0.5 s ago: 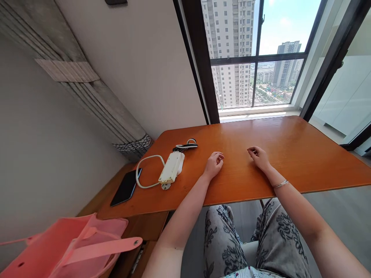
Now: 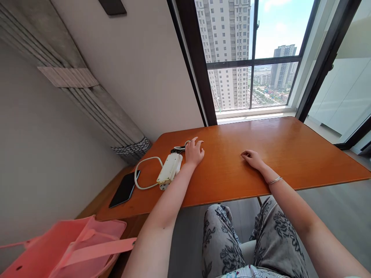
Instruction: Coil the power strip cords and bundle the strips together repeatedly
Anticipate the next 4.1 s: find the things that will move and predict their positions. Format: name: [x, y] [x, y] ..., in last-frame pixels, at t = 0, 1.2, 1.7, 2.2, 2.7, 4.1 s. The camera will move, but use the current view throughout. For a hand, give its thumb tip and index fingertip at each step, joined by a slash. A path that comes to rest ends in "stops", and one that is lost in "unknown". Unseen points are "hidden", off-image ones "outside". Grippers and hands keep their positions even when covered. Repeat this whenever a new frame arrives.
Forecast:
cream power strip with black cord: [168, 169] [194, 170] [205, 171] [216, 172] [217, 174] [218, 179]
small white power strip with white cord: [179, 163] hidden [206, 166] [203, 167] [203, 167] hidden
left hand: [202, 149]/[203, 143] [225, 150]/[231, 142] [234, 151]/[241, 144] [239, 150]/[240, 142] [236, 146]/[236, 141] [234, 143]/[237, 142]
right hand: [242, 155]/[240, 156] [235, 160]/[236, 145] [240, 155]/[240, 146] [240, 151]/[242, 144] [241, 149]/[241, 147] [242, 149]/[242, 150]

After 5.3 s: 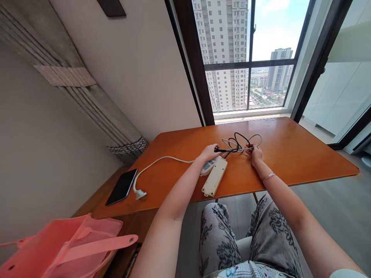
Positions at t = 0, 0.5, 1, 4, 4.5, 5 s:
cream power strip with black cord: [215, 176] [215, 178] [215, 178] [222, 154] [206, 162] [181, 164]
left hand: [221, 154]/[219, 150] [202, 132]/[202, 134] [195, 131]/[200, 132] [220, 121]/[219, 125] [197, 116]/[199, 124] [157, 124]/[157, 130]

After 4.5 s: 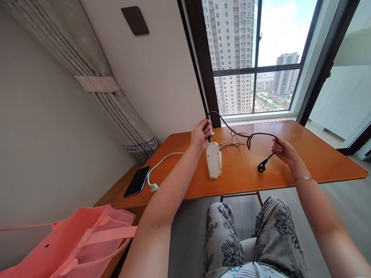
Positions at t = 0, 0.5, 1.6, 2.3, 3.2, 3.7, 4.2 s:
cream power strip with black cord: [213, 160] [192, 160] [230, 171] [236, 167] [235, 168] [236, 169] [239, 184]
left hand: [207, 117]/[208, 124] [173, 124]/[173, 128] [225, 129]/[226, 139] [239, 136]/[241, 139] [243, 143]/[243, 145] [237, 133]/[232, 149] [218, 131]/[218, 145]

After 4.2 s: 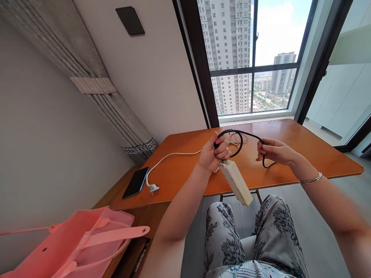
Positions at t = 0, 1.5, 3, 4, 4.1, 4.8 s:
cream power strip with black cord: [237, 182] [233, 165] [236, 173] [238, 185] [239, 184] [242, 194]
left hand: [215, 130]/[215, 144] [214, 128]/[219, 140] [221, 134]/[221, 152] [239, 154]/[242, 156] [241, 154]/[244, 158] [229, 139]/[228, 159]
right hand: [260, 147]/[258, 149] [251, 175]/[239, 174] [235, 186]/[225, 175] [244, 177]/[233, 166] [245, 168]/[238, 155] [245, 163]/[240, 144]

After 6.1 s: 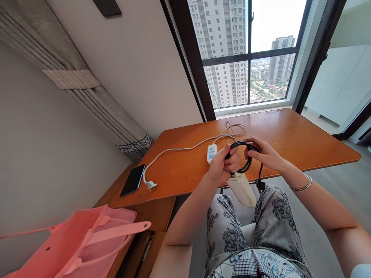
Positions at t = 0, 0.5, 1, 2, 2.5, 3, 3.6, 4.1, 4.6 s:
cream power strip with black cord: [242, 189] [244, 190] [244, 189] [242, 188] [236, 184] [232, 178] [237, 194] [238, 201] [243, 200]
left hand: [231, 140]/[228, 155] [224, 138]/[224, 154] [232, 142]/[230, 157] [219, 139]/[220, 155] [202, 139]/[209, 153] [218, 137]/[222, 150] [239, 156]/[243, 165] [255, 162]/[260, 178] [228, 142]/[229, 159]
right hand: [245, 154]/[242, 145] [245, 165]/[243, 157] [251, 153]/[243, 143] [248, 157]/[241, 156] [252, 167]/[248, 168] [259, 174]/[245, 163] [235, 164]/[248, 168] [237, 157]/[247, 153] [254, 141]/[253, 131]

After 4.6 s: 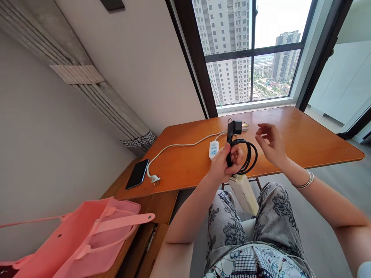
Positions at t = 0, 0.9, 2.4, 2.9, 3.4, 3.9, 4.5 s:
cream power strip with black cord: [244, 194] [260, 151] [259, 140] [279, 118] [276, 118] [277, 121] [277, 121]
left hand: [230, 138]/[231, 155] [230, 137]/[229, 155] [250, 152]/[247, 145] [247, 154]/[245, 149] [248, 155]/[248, 153] [248, 156]/[248, 156] [248, 157]/[249, 157]
right hand: [256, 137]/[255, 127] [258, 155]/[246, 142] [257, 139]/[256, 140] [276, 117]/[278, 117] [272, 118]/[274, 118] [273, 119]/[285, 119] [286, 122]/[284, 122]

